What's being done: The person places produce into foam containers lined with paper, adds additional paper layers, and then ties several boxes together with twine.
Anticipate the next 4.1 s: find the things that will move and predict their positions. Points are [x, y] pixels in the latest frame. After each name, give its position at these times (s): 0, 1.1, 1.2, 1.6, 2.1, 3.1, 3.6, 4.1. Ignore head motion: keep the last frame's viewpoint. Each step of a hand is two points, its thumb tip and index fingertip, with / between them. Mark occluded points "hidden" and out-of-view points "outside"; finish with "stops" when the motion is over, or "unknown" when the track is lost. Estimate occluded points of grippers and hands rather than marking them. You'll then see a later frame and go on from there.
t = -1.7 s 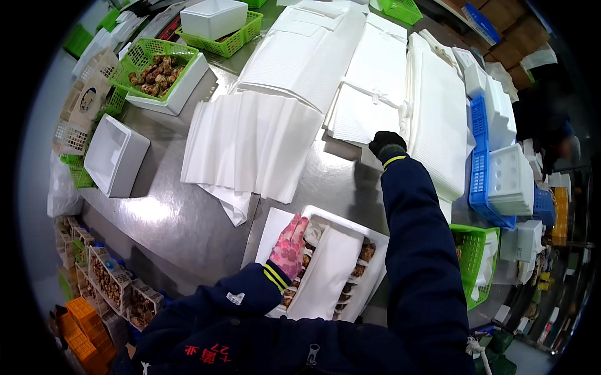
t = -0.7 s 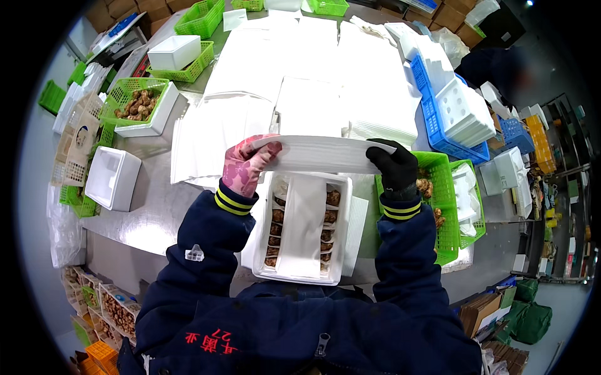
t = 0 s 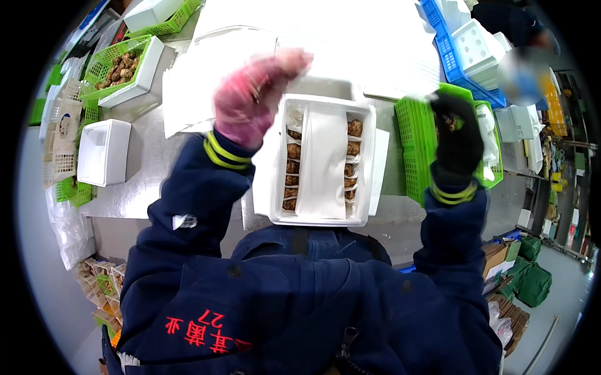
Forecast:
white ribbed paper sheet: [352, 56] [325, 158] [319, 157] [322, 158] [319, 162] [325, 161] stops
thick brown matsutake mushroom: hidden [452, 163] [452, 163] [452, 163] [442, 154] [418, 154] [299, 204] [299, 203]
left hand: [284, 88]/[292, 70] [314, 227]/[320, 209] [315, 226]/[318, 206] [323, 227]/[329, 212] [322, 228]/[329, 214] [276, 212]/[278, 199] [286, 212]/[291, 188] [287, 212]/[302, 192]
right hand: [433, 110]/[438, 99] [328, 224]/[339, 213] [326, 225]/[336, 212] [451, 184]/[453, 178] [435, 158]/[443, 148] [416, 174]/[428, 153] [315, 210]/[304, 192] [372, 202]/[370, 191]

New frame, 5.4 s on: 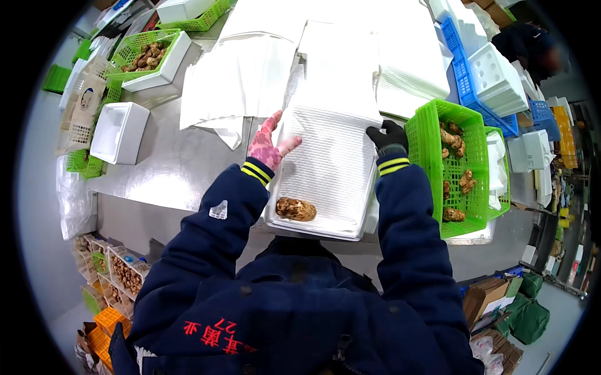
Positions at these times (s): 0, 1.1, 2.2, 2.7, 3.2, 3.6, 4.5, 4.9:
white ribbed paper sheet: [326, 167] [327, 174] [325, 164] [329, 167] [319, 158] stops
short brown matsutake mushroom: [454, 215] [454, 215] [454, 215] [391, 210] [322, 204] [331, 212] [352, 233] hidden
left hand: [300, 141]/[278, 113] [289, 189]/[280, 166] [295, 216]/[302, 204] [301, 209]/[310, 197] [300, 215]/[302, 208] [311, 207]/[315, 194] [410, 283]/[419, 274] [451, 288]/[453, 283]
right hand: [366, 130]/[375, 126] [352, 209]/[357, 206] [434, 199]/[438, 195] [460, 211]/[471, 200] [333, 201]/[325, 194] [320, 208]/[320, 202] [423, 293]/[424, 285] [465, 296]/[469, 291]

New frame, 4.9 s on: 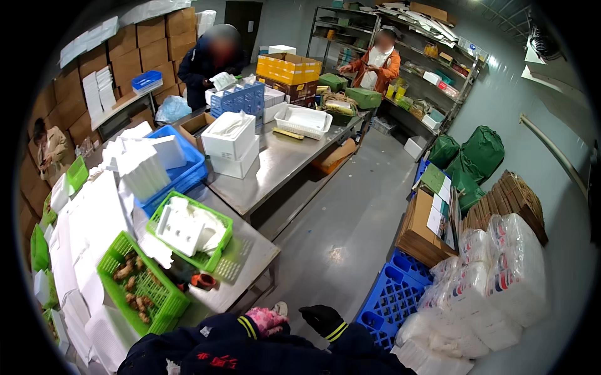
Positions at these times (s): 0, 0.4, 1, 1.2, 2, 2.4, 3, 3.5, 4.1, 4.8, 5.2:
left hand: [280, 331]/[286, 321] [340, 252]/[343, 249] [367, 201]/[368, 201] [365, 186]/[366, 186] [386, 149]/[386, 149] [389, 143]/[388, 144] [369, 104]/[366, 99] [363, 105]/[356, 100] [351, 100]/[344, 96] [369, 108]/[361, 103] [363, 104]/[361, 104]
right hand: [306, 317]/[302, 310] [372, 280]/[372, 276] [390, 198]/[388, 197] [383, 188]/[380, 187] [400, 161]/[397, 162] [398, 156]/[396, 158] [389, 143]/[387, 144] [381, 129]/[380, 130] [365, 97]/[363, 93] [362, 100]/[361, 97] [362, 99]/[359, 93]

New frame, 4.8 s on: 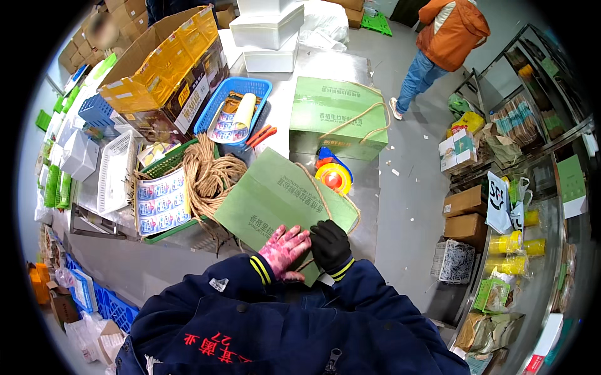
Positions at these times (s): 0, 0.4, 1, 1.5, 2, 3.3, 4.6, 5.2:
left hand: [302, 272]/[308, 241] [302, 252]/[307, 244] [307, 225]/[317, 217] [260, 194]/[262, 188] [270, 198]/[273, 191] [279, 202]/[281, 195] [286, 205]/[288, 198] [284, 206]/[287, 199]
right hand: [315, 242]/[313, 236] [330, 237]/[336, 216] [305, 244]/[314, 222] [301, 242]/[302, 236] [302, 239]/[303, 235] [310, 238]/[308, 231] [315, 238]/[313, 228] [315, 239]/[313, 230]

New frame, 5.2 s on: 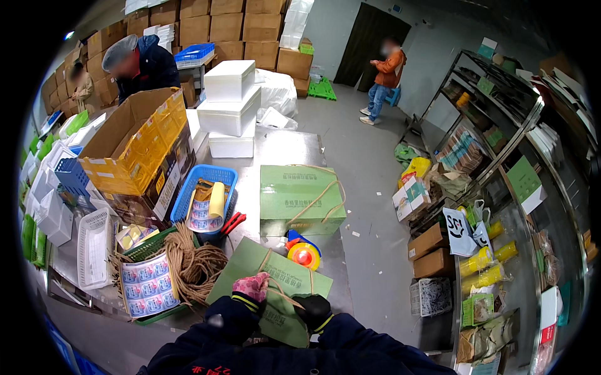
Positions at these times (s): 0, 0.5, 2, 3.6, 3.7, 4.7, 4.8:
green gift box with rope handles: [272, 289] [273, 289] [269, 293] [402, 350] [407, 355] outside outside
green gift box with rope handles: [300, 199] [300, 199] [302, 195] outside outside outside outside
left hand: [265, 284]/[266, 278] [267, 283]/[269, 277] [252, 284]/[252, 277] [429, 312]/[423, 310] [430, 322]/[424, 320] unknown
right hand: [297, 308]/[294, 301] [298, 310]/[294, 301] [323, 138]/[318, 134] outside outside outside outside

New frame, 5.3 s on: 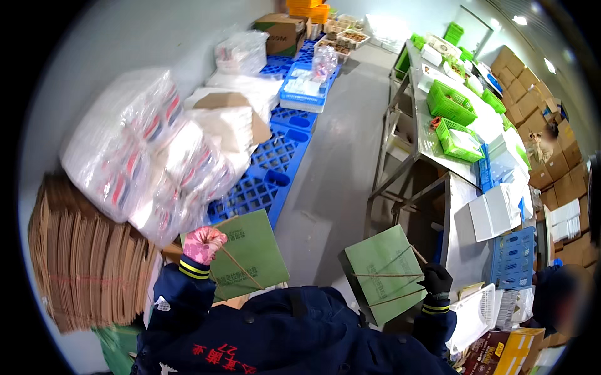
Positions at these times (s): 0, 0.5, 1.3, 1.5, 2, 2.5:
green gift box with rope handles: [244, 255] [278, 137] [306, 75] [301, 72] [295, 72] [289, 82]
green gift box with rope handles: [383, 275] [383, 144] [366, 59] [355, 51] [319, 51] [312, 58]
left hand: [222, 238]/[218, 241] [240, 115]/[240, 113] [282, 63]/[281, 64] [282, 64]/[280, 64] [289, 70]/[289, 71] [281, 79]/[279, 81]
right hand: [426, 271]/[425, 266] [401, 135]/[398, 133] [367, 55]/[365, 55] [351, 49]/[349, 49] [321, 51]/[319, 51] [328, 67]/[324, 66]

